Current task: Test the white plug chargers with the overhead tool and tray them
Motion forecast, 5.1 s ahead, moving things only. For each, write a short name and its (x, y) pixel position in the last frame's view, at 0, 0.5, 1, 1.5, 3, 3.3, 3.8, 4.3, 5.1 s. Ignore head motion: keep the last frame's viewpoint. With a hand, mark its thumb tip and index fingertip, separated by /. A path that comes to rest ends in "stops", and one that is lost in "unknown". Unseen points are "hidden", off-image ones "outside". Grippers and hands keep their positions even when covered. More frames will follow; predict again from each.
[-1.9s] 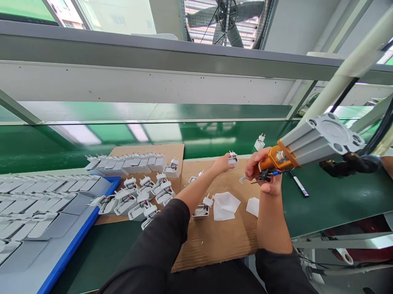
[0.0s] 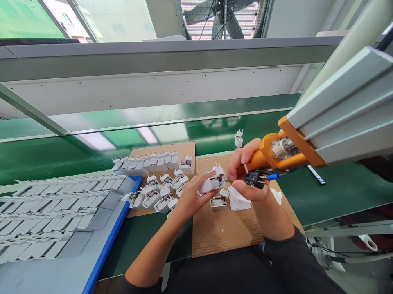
orange and grey pneumatic dispenser tool: (287, 149) (288, 149) (294, 152) (298, 155) (305, 156) (305, 155) (309, 159) (314, 153) (302, 148)
white plug charger: (212, 184) (210, 185) (211, 186) (214, 193) (214, 195) (215, 194) (220, 186) (229, 154) (233, 166)
white plug charger: (239, 140) (239, 140) (239, 140) (239, 140) (239, 140) (239, 140) (239, 140) (239, 140) (195, 139)
left hand: (216, 188)/(217, 175) (215, 188)/(216, 176) (219, 192)/(215, 179) (227, 194)/(219, 184) (231, 197)/(220, 187) (230, 196)/(221, 185) (230, 191)/(227, 180) (230, 163)/(230, 152) (203, 148)/(194, 143)
right hand: (230, 185)/(244, 164) (230, 189)/(244, 164) (231, 196)/(246, 168) (227, 209)/(243, 174) (228, 200)/(245, 175) (230, 199)/(246, 174) (260, 226)/(254, 171) (303, 200)/(274, 165) (301, 196)/(270, 156)

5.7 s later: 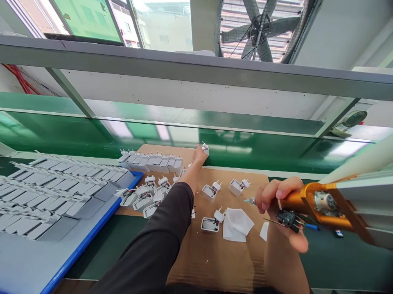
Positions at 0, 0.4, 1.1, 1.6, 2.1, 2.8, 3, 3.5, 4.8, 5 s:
orange and grey pneumatic dispenser tool: (327, 204) (327, 204) (325, 198) (334, 231) (344, 251) (324, 231) (322, 231) (324, 234) hidden hidden
white plug charger: (205, 150) (206, 152) (198, 258) (201, 255) (199, 225) (209, 221) (209, 221) (208, 221) (205, 232) (206, 231)
left hand: (206, 155)/(201, 148) (208, 153)/(204, 152) (190, 267)/(205, 240) (207, 263)/(207, 246) (205, 228)/(207, 211) (211, 222)/(214, 207) (211, 222)/(214, 207) (210, 223)/(213, 207) (224, 231)/(216, 220) (225, 228)/(218, 216)
right hand: (302, 260)/(280, 198) (299, 259)/(280, 197) (306, 251)/(282, 196) outside/(281, 227) outside/(254, 224) (230, 254)/(248, 237) (229, 250)/(247, 234) (226, 248)/(249, 239) outside/(252, 258) outside/(251, 259)

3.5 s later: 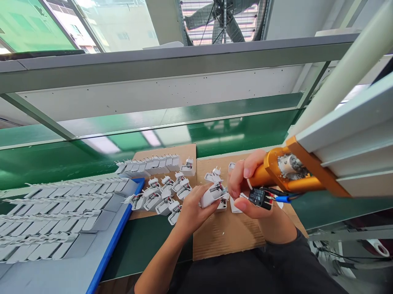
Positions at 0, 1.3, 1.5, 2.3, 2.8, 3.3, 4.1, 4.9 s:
orange and grey pneumatic dispenser tool: (293, 167) (303, 175) (303, 177) hidden hidden (309, 173) (302, 177) (267, 177)
white plug charger: (212, 194) (216, 199) (218, 198) (218, 198) (218, 197) (217, 197) (218, 197) (135, 229)
left hand: (216, 200)/(216, 187) (229, 202)/(221, 196) (229, 200)/(221, 193) (230, 199)/(222, 187) (230, 199)/(222, 188) (229, 198)/(222, 188) (230, 198)/(223, 188) (147, 226)/(138, 223)
right hand: (228, 201)/(243, 189) (224, 232)/(243, 193) (224, 232)/(242, 192) unknown

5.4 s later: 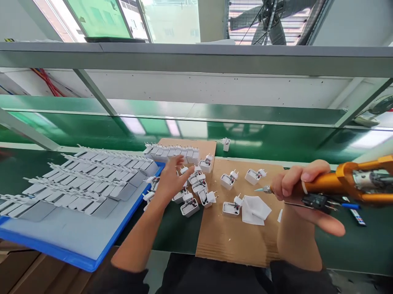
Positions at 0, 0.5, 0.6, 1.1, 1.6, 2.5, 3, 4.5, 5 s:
orange and grey pneumatic dispenser tool: (368, 181) (342, 179) (341, 176) (355, 173) (367, 173) (380, 194) outside hidden outside
white plug charger: (226, 145) (221, 143) (223, 143) (243, 191) (241, 242) (247, 234) (249, 214) (254, 211) (246, 209)
left hand: (194, 167)/(185, 158) (224, 144)/(219, 140) (224, 143)/(220, 140) (231, 186)/(242, 187) (238, 237)/(250, 250) (249, 240)/(245, 225) (241, 218)/(243, 200) (244, 213)/(247, 196) (241, 214)/(241, 197)
right hand: (346, 249)/(308, 182) (324, 236)/(303, 175) (323, 228)/(305, 172) (330, 217)/(307, 172) (336, 223)/(306, 176) (321, 239)/(309, 192) (313, 255)/(325, 216) unknown

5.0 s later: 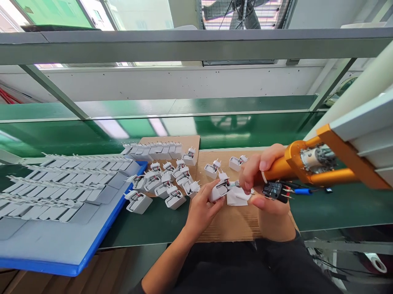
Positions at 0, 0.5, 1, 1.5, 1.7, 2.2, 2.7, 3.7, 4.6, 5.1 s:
orange and grey pneumatic dispenser tool: (316, 158) hidden hidden hidden hidden hidden hidden hidden (255, 124) (255, 124)
white plug charger: (220, 189) (219, 190) (218, 195) (219, 194) (218, 194) (219, 194) (218, 194) (208, 197) (191, 212) (190, 214)
left hand: (222, 198)/(221, 182) (224, 196)/(219, 183) (225, 200)/(218, 183) (227, 198)/(219, 182) (226, 199)/(219, 182) (225, 199)/(218, 183) (224, 199)/(217, 183) (211, 206)/(207, 191) (195, 220)/(190, 201) (192, 220)/(190, 207)
right hand: (249, 202)/(266, 171) (223, 223)/(247, 182) (221, 223)/(245, 186) (226, 216)/(247, 187) (225, 213)/(246, 184) (225, 219)/(247, 191) (225, 215)/(248, 188) (273, 288)/(263, 195) (275, 167)/(294, 154) (195, 217)/(189, 203)

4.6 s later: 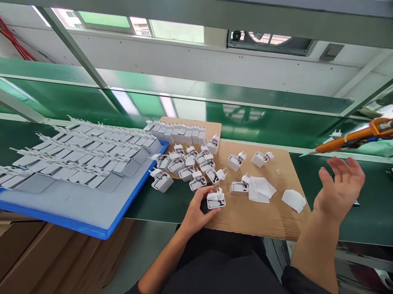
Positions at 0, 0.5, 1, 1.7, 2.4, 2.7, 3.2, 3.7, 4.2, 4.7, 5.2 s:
left hand: (218, 208)/(214, 189) (216, 208)/(215, 194) (216, 208)/(216, 196) (213, 209)/(217, 201) (225, 210)/(222, 191) (232, 192)/(237, 181) (229, 196)/(234, 185) (229, 195)/(234, 188) (231, 196)/(235, 187) (230, 164)/(233, 154) (229, 165)/(231, 161)
right hand: (318, 171)/(348, 161) (220, 205)/(217, 191) (219, 207)/(216, 193) (220, 210)/(219, 194) (246, 183)/(243, 174) (249, 190)/(244, 182) (245, 198)/(241, 196) (239, 198)/(236, 198) (239, 199)/(234, 194) (239, 153)/(239, 152) (237, 163)/(234, 165)

